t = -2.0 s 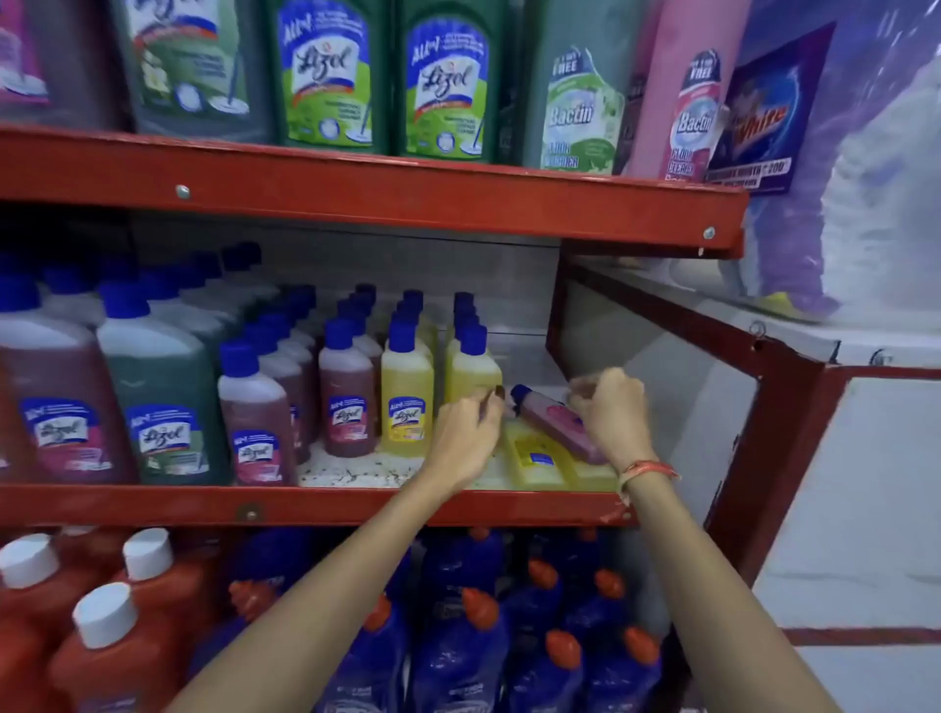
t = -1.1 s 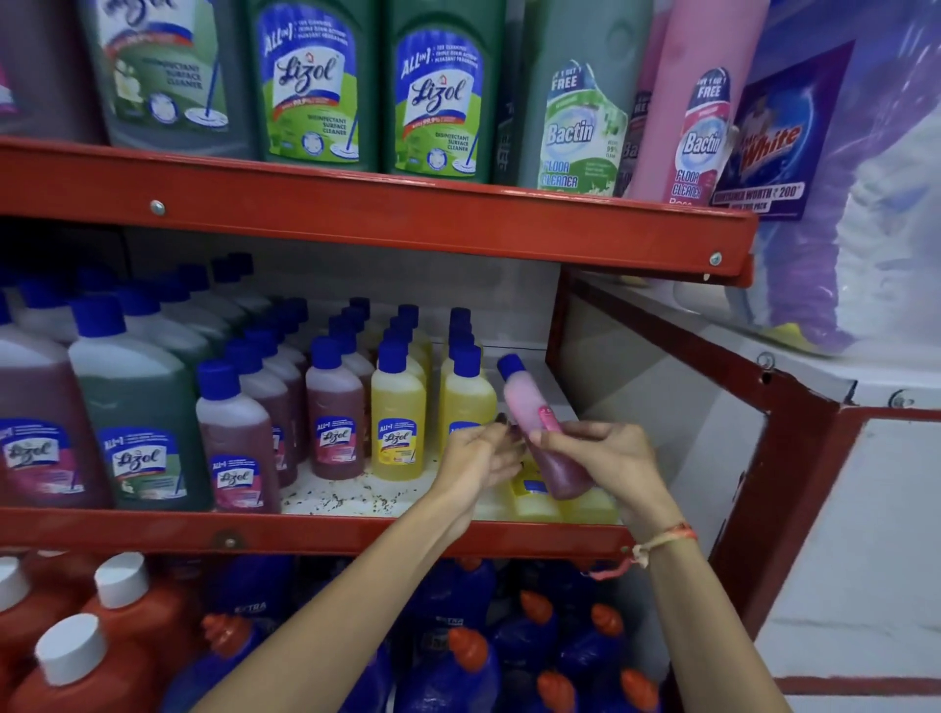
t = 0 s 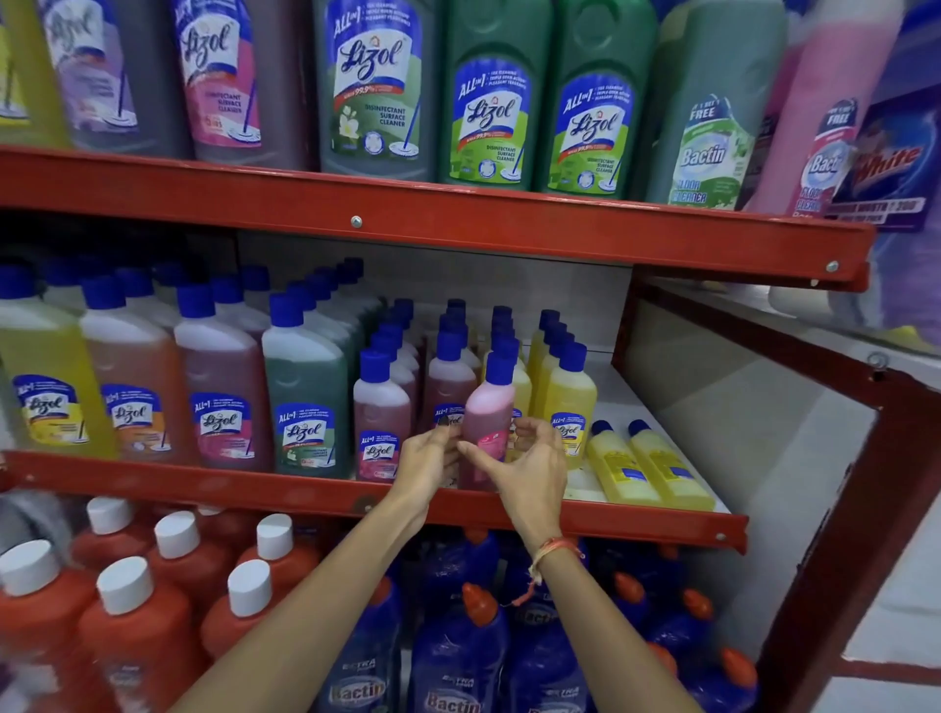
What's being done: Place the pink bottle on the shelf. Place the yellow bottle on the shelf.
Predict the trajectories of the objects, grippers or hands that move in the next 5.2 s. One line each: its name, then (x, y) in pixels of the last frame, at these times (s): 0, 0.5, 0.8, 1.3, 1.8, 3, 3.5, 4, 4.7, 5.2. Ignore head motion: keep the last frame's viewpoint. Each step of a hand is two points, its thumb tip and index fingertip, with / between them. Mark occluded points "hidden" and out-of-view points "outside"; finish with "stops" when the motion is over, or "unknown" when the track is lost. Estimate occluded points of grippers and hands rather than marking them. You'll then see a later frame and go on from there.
small pink Lizol bottle: (487, 423) (477, 424) (466, 424) stops
small yellow Lizol bottle: (620, 466) (620, 466) (620, 466) (620, 466) (623, 466) (555, 425) (546, 425) (550, 435) (537, 429) (534, 430)
left hand: (451, 430)/(470, 428) (443, 441)/(451, 433) (431, 441)/(451, 437) (450, 451)/(467, 442) (619, 474)/(605, 471) (537, 468)/(528, 441) (539, 473)/(520, 448) (530, 480)/(511, 445) (556, 467)/(555, 456) (666, 485)/(632, 484)
right hand: (457, 441)/(515, 420) (475, 459)/(482, 428) (471, 457)/(476, 423) (528, 444)/(529, 425) (673, 460)/(667, 445) (559, 453)/(576, 433) (518, 419)/(576, 407) (552, 452)/(549, 423) (583, 417)/(579, 406) (671, 468)/(681, 478)

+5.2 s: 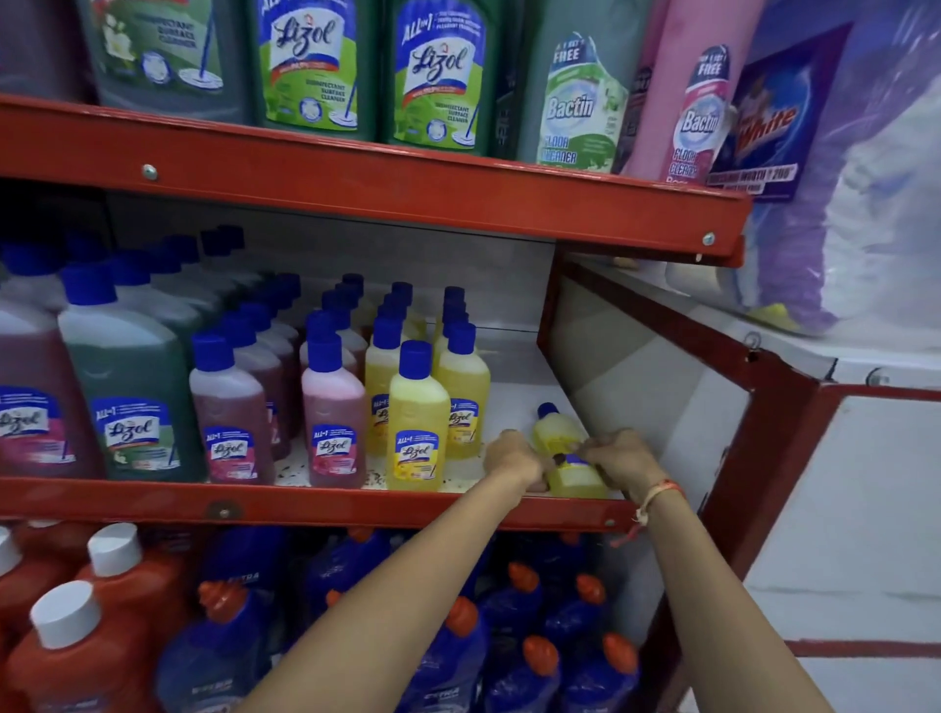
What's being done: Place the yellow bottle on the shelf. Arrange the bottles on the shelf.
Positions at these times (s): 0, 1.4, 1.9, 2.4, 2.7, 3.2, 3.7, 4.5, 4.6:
small pink Lizol bottle: (335, 416) (335, 416) (335, 416) (336, 414) (328, 415) (306, 417) stops
small yellow Lizol bottle: (568, 453) (507, 428) (475, 431) stops
left hand: (562, 471)/(532, 470) (495, 473)/(478, 433) (454, 470)/(457, 447) (268, 440)/(305, 426) (247, 433)/(307, 434) (232, 446)/(298, 477) (241, 455)/(298, 454) (241, 457)/(280, 440) (241, 484)/(282, 454)
right hand: (570, 453)/(578, 463) (513, 448)/(504, 423) (526, 438)/(547, 403) (354, 462)/(372, 422) (349, 439)/(324, 460) (337, 446)/(316, 471) (332, 460)/(339, 430) (338, 453)/(322, 461) (364, 462)/(333, 482)

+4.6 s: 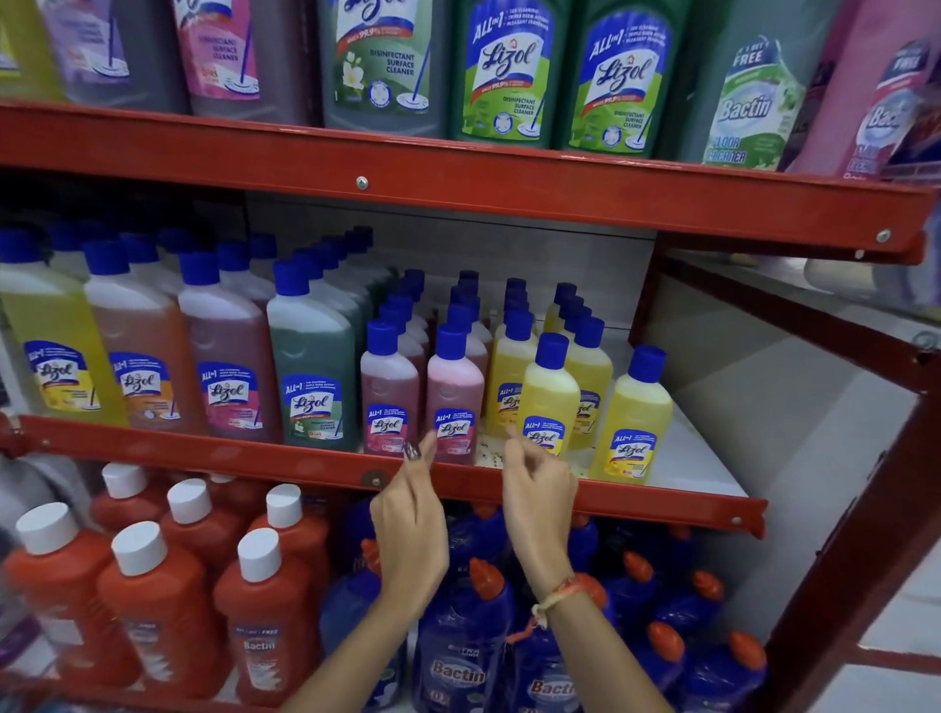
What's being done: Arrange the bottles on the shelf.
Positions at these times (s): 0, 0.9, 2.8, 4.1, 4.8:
small yellow Lizol bottle: (547, 404) (518, 408) stops
left hand: (416, 455)/(441, 432) (472, 423)/(495, 422) (479, 441)/(516, 431) (225, 429)/(279, 405) (139, 405)/(199, 390)
right hand: (511, 444)/(486, 460) (551, 449)/(552, 417) (631, 441)/(589, 425) (306, 433)/(328, 411) (224, 418)/(253, 403)

